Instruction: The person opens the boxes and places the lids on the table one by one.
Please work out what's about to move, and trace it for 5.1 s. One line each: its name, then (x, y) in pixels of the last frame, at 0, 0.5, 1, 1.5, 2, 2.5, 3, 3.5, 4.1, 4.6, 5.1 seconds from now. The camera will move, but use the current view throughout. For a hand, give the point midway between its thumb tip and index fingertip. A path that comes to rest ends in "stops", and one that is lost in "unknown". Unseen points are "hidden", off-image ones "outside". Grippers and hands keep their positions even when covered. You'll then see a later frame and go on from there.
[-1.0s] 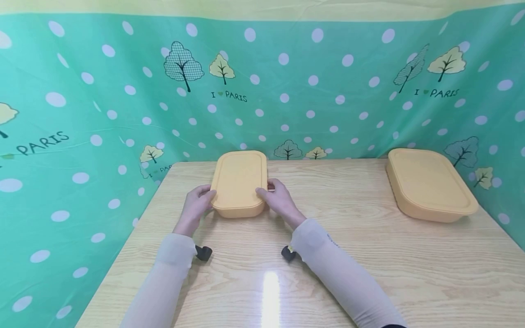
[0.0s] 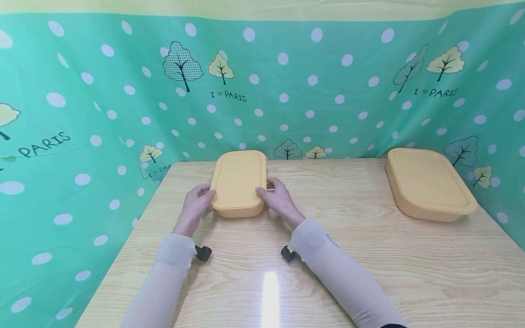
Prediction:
left hand: (208, 188) (209, 189) (209, 188) (208, 188) (208, 188) (208, 187) (208, 188) (220, 187) (232, 195) (240, 202) (242, 205)

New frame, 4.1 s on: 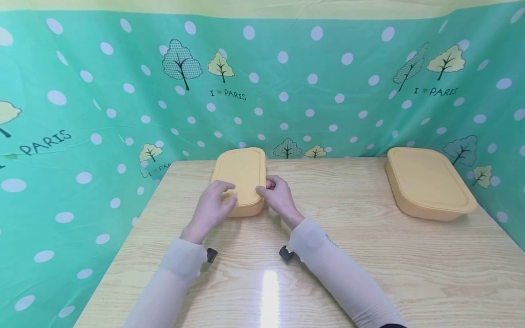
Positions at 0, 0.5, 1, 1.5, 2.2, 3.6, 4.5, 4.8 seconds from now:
left hand: (231, 194) (239, 200) (242, 204) (240, 204) (240, 205) (236, 201) (233, 197) (232, 197)

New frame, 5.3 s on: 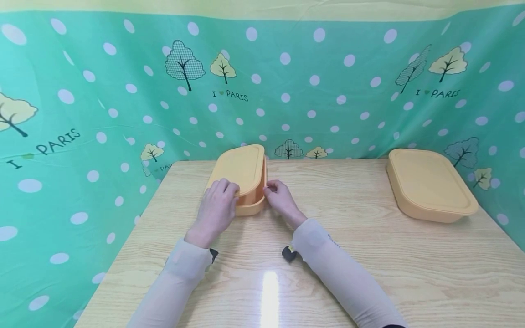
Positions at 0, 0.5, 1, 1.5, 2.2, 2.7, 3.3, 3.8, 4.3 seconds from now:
left hand: (233, 196) (232, 195) (232, 196) (231, 197) (227, 198) (226, 199) (225, 199) (222, 199) (220, 195)

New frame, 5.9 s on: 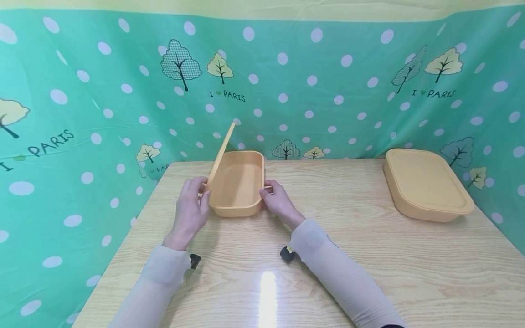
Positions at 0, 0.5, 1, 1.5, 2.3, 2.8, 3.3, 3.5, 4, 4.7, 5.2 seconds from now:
small yellow-orange plastic box lid: (221, 157) (215, 157) (212, 157) (212, 158) (211, 159) (211, 160) (210, 161) (210, 162) (210, 163) stops

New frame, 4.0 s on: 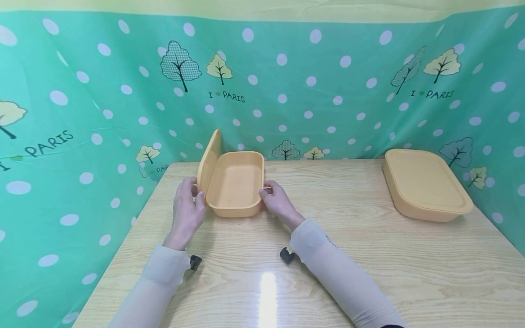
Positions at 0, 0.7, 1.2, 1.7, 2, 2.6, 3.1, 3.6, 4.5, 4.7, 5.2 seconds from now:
small yellow-orange plastic box lid: (209, 164) (210, 166) (210, 167) (208, 167) (207, 168) (206, 168) (204, 169) (203, 169) (201, 170) (201, 171) (196, 173)
left hand: (197, 187) (196, 189) (196, 190) (195, 191) (194, 190) (191, 188) (188, 188) (186, 186) (181, 187) (178, 187) (171, 189)

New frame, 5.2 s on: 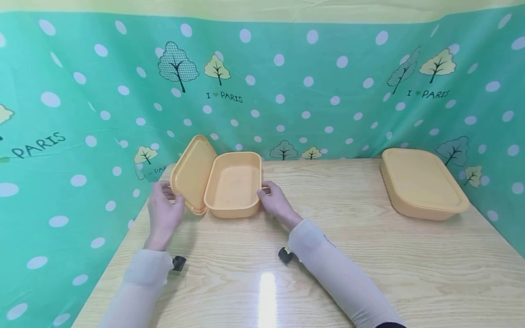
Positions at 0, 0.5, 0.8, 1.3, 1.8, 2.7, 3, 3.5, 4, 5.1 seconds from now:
small yellow-orange plastic box lid: (194, 173) (192, 175) (190, 176) (189, 177) (186, 179) (184, 183) (184, 184) (185, 186) (186, 189) (188, 191)
left hand: (169, 190) (165, 191) (162, 192) (161, 194) (156, 196) (153, 203) (153, 207) (153, 209) (154, 214) (156, 218)

